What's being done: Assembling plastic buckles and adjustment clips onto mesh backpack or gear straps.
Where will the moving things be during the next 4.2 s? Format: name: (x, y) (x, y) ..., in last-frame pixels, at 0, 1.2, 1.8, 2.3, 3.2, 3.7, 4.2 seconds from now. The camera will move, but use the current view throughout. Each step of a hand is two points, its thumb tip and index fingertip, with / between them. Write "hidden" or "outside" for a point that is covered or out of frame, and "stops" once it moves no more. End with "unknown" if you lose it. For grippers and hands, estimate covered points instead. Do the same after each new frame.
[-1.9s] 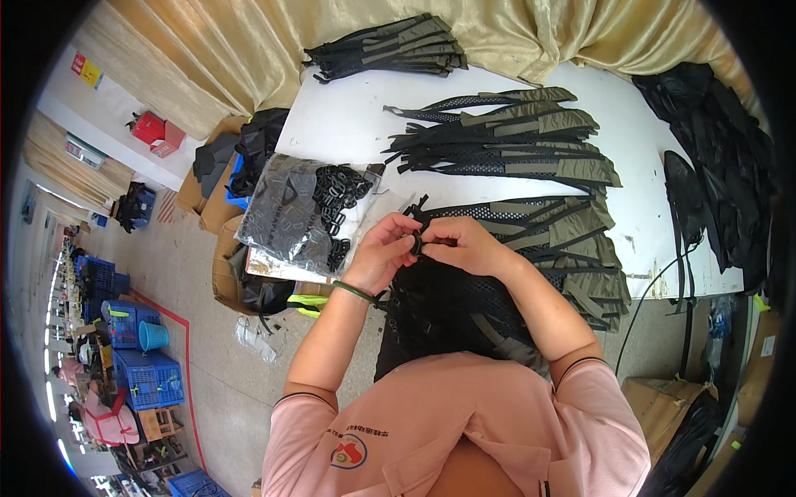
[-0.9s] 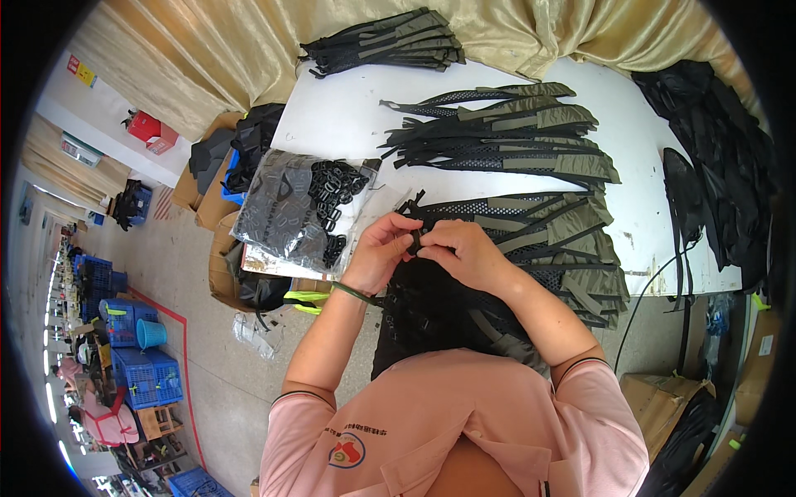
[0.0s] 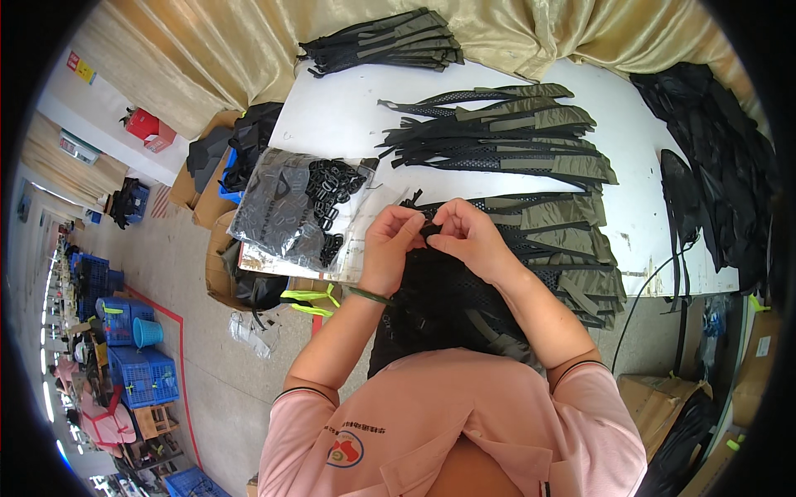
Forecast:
olive and black mesh strap: (504, 163) (514, 168) (529, 176) (516, 220) (512, 239) (525, 235) (529, 236)
black plastic buckle: hidden hidden hidden hidden (339, 192) (410, 222) (425, 230)
left hand: (418, 220)/(419, 219) (401, 228)/(388, 199) (465, 178)/(460, 170) (429, 209)/(431, 210) (347, 199)/(340, 189) (412, 230)/(419, 213) (420, 230)/(428, 216)
right hand: (433, 241)/(438, 227) (530, 168)/(528, 154) (566, 169)/(570, 162) (566, 219)/(562, 207) (414, 221)/(411, 220) (436, 224)/(431, 225) (440, 239)/(433, 236)

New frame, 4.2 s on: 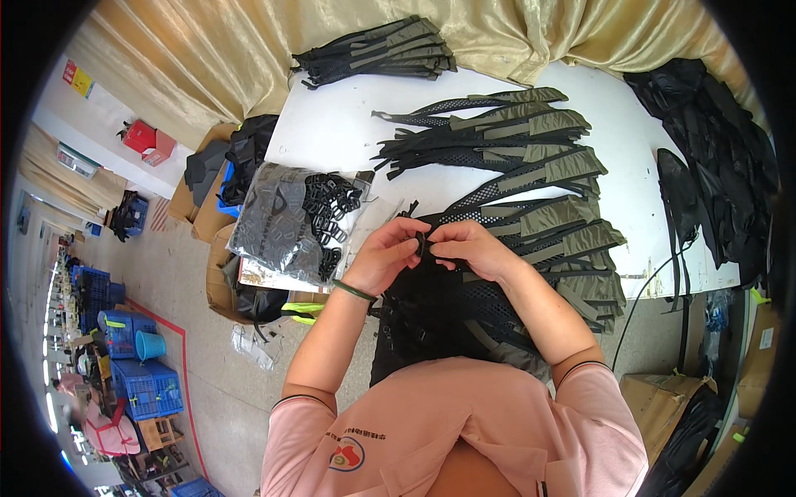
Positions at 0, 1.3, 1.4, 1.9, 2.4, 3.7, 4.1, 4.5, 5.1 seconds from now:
olive and black mesh strap: (525, 246) (530, 245) (531, 245) (532, 244) (531, 246) (534, 246) (535, 247) (535, 248) (500, 251)
black plastic buckle: (420, 244) (431, 255) (430, 251) (432, 255) (431, 256) (453, 243) (455, 250) (451, 265) hidden
left hand: (416, 243)/(423, 229) (427, 252)/(435, 241) (427, 248)/(433, 237) (427, 252)/(431, 242) (427, 255)/(430, 245) (443, 245)/(439, 240) (457, 267)/(451, 249) (450, 276)/(447, 266) (439, 228)/(429, 212)
right hand: (435, 251)/(429, 249) (445, 261)/(443, 259) (443, 267)/(442, 264) (444, 268)/(445, 267) (443, 261)/(441, 255) (453, 256)/(463, 240) (462, 244)/(461, 237) (449, 251)/(447, 257) (470, 201)/(468, 196)

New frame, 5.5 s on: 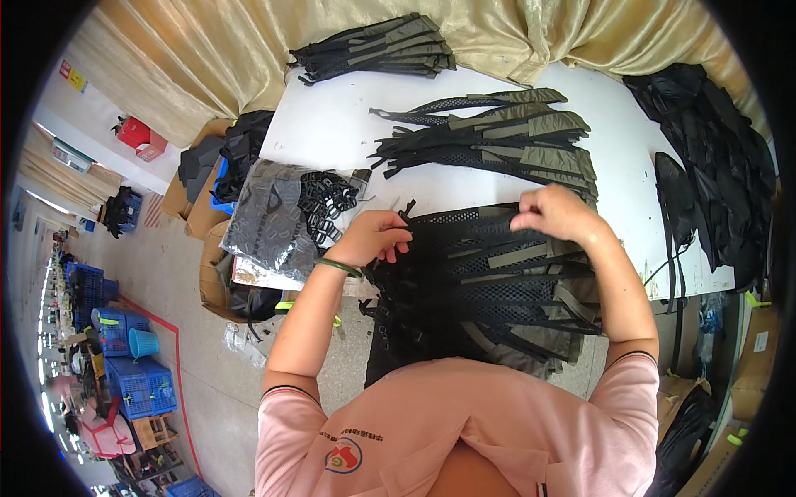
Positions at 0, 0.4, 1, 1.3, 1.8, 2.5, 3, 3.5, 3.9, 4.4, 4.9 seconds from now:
olive and black mesh strap: (491, 221) (509, 248) (506, 247) (510, 246) (516, 248) (522, 243) (527, 241) (529, 239) (527, 240) (517, 239) (490, 233)
black plastic buckle: hidden hidden (341, 198) (396, 225) (412, 231) (426, 228) (446, 228) (453, 239) (446, 233) (426, 239) hidden
left hand: (410, 235)/(409, 239) (386, 227)/(386, 229) (351, 202)/(339, 203) (383, 215)/(388, 217) (401, 217)/(408, 226) (421, 216)/(422, 224) (439, 235)/(434, 226) (448, 255)/(451, 241) (441, 253)/(452, 249) (432, 252)/(436, 232) (430, 191)/(427, 159)
right hand: (517, 233)/(529, 220) (420, 250)/(410, 230) (408, 235)/(404, 231) (422, 228)/(413, 225) (427, 240)/(422, 237) (440, 232)/(435, 227) (445, 241)/(455, 227) (454, 225)/(450, 224) (455, 238)/(454, 232) (458, 202)/(458, 189) (491, 171)/(494, 157)

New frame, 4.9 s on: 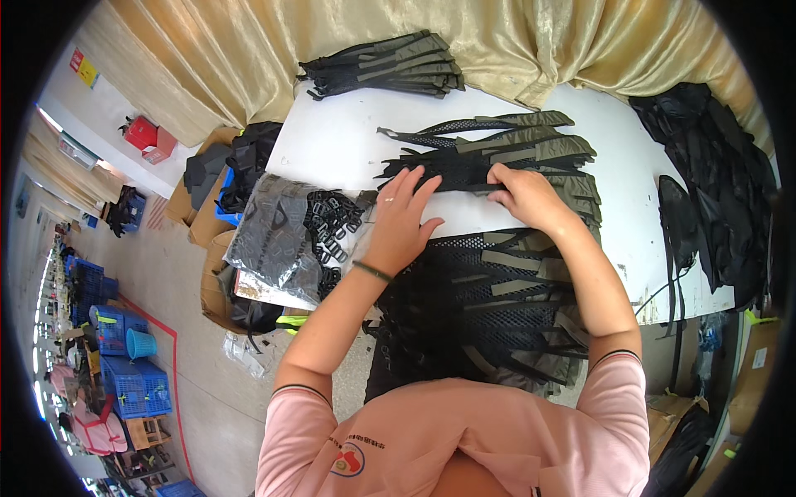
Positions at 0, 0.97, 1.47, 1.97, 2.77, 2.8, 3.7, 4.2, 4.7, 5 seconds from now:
olive and black mesh strap: (488, 183) (505, 268) (508, 264) (510, 265) (515, 266) (515, 266) (518, 266) stops
black plastic buckle: hidden hidden (357, 212) (381, 243) (413, 257) (413, 257) (424, 266) (431, 255) (435, 256) (437, 250)
left hand: (437, 216)/(435, 185) (346, 228)/(348, 233) (360, 233)/(350, 221) (371, 235)/(378, 237) (402, 249)/(414, 248) (401, 248)/(414, 247) (416, 257)/(429, 264) (424, 249)/(423, 256) (428, 246)/(426, 251) (428, 246)/(424, 248)
right hand: (497, 197)/(500, 183) (412, 275)/(405, 263) (400, 273)/(398, 269) (416, 255)/(411, 249) (430, 269)/(426, 262) (430, 269)/(426, 262) (438, 274)/(436, 267) (451, 258)/(443, 254) (446, 269)/(442, 260) (444, 270)/(451, 270)

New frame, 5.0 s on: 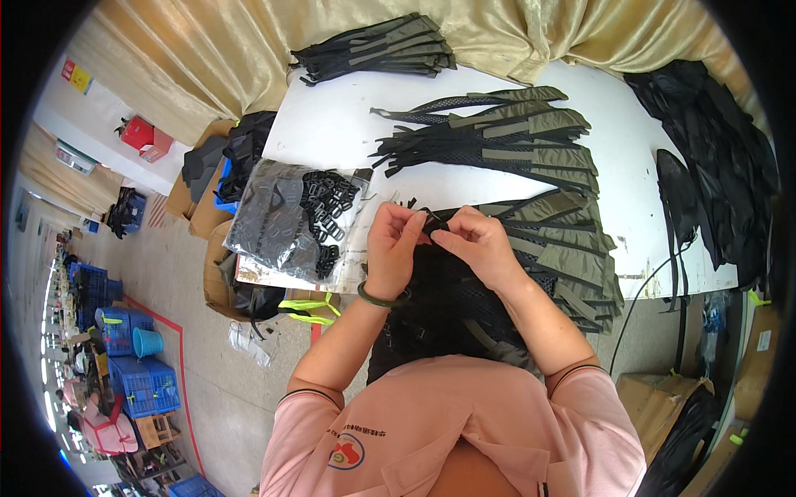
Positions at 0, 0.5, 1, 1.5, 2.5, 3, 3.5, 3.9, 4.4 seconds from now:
olive and black mesh strap: (520, 235) (524, 240) (524, 242) (523, 242) (505, 232) (501, 229) (501, 229) hidden hidden
olive and black mesh strap: hidden hidden hidden hidden (504, 165) (491, 168) (517, 188) (505, 231) (499, 231)
black plastic buckle: (430, 221) (443, 232) (444, 233) (447, 239) hidden hidden hidden hidden hidden
left hand: (421, 217)/(417, 219) (434, 235)/(431, 228) (443, 256)/(435, 234) (443, 260)/(437, 236) (436, 250)/(426, 222) (441, 177)/(440, 163) (445, 203)/(439, 198) (400, 235)/(398, 240) (354, 207)/(341, 199)
right hand: (438, 241)/(446, 241) (441, 246)/(455, 253) (445, 244)/(450, 250) (444, 247)/(457, 255) (475, 175)/(472, 161) (502, 159)/(504, 156) (554, 175)/(554, 170) (421, 247)/(410, 221) (396, 225)/(391, 217)

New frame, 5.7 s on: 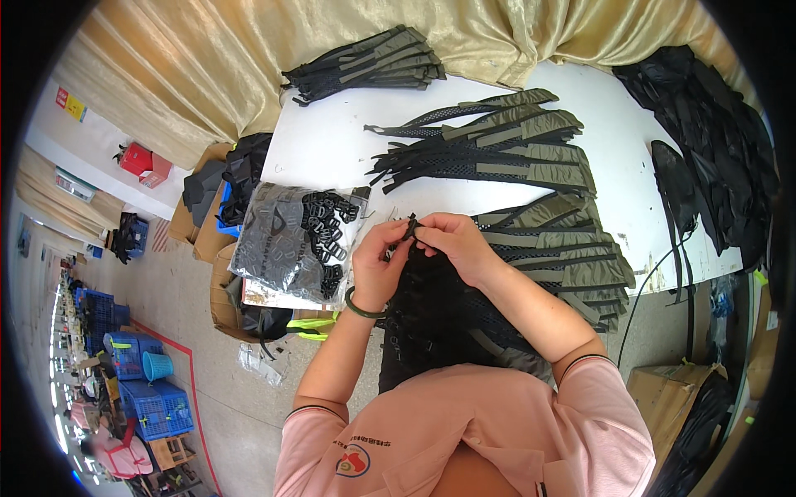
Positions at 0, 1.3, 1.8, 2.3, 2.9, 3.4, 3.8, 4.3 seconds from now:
olive and black mesh strap: (512, 240) (510, 240) (513, 239) (518, 241) (523, 242) (506, 238) (492, 244) (492, 244)
black plastic buckle: (410, 229) (411, 229) (412, 227) (427, 231) (447, 234) (428, 257) hidden hidden
left hand: (408, 242)/(406, 229) (405, 241)/(402, 234) (400, 227)/(405, 221) (419, 226)/(420, 228) (446, 259)/(440, 244) (433, 273)/(427, 246) (420, 192)/(415, 174) (429, 192)/(427, 188)
right hand: (419, 232)/(414, 236) (419, 237)/(414, 236) (424, 250)/(419, 245) (437, 258)/(437, 246) (445, 246)/(456, 233) (454, 192)/(452, 193) (448, 177)/(447, 174) (498, 177)/(506, 165)

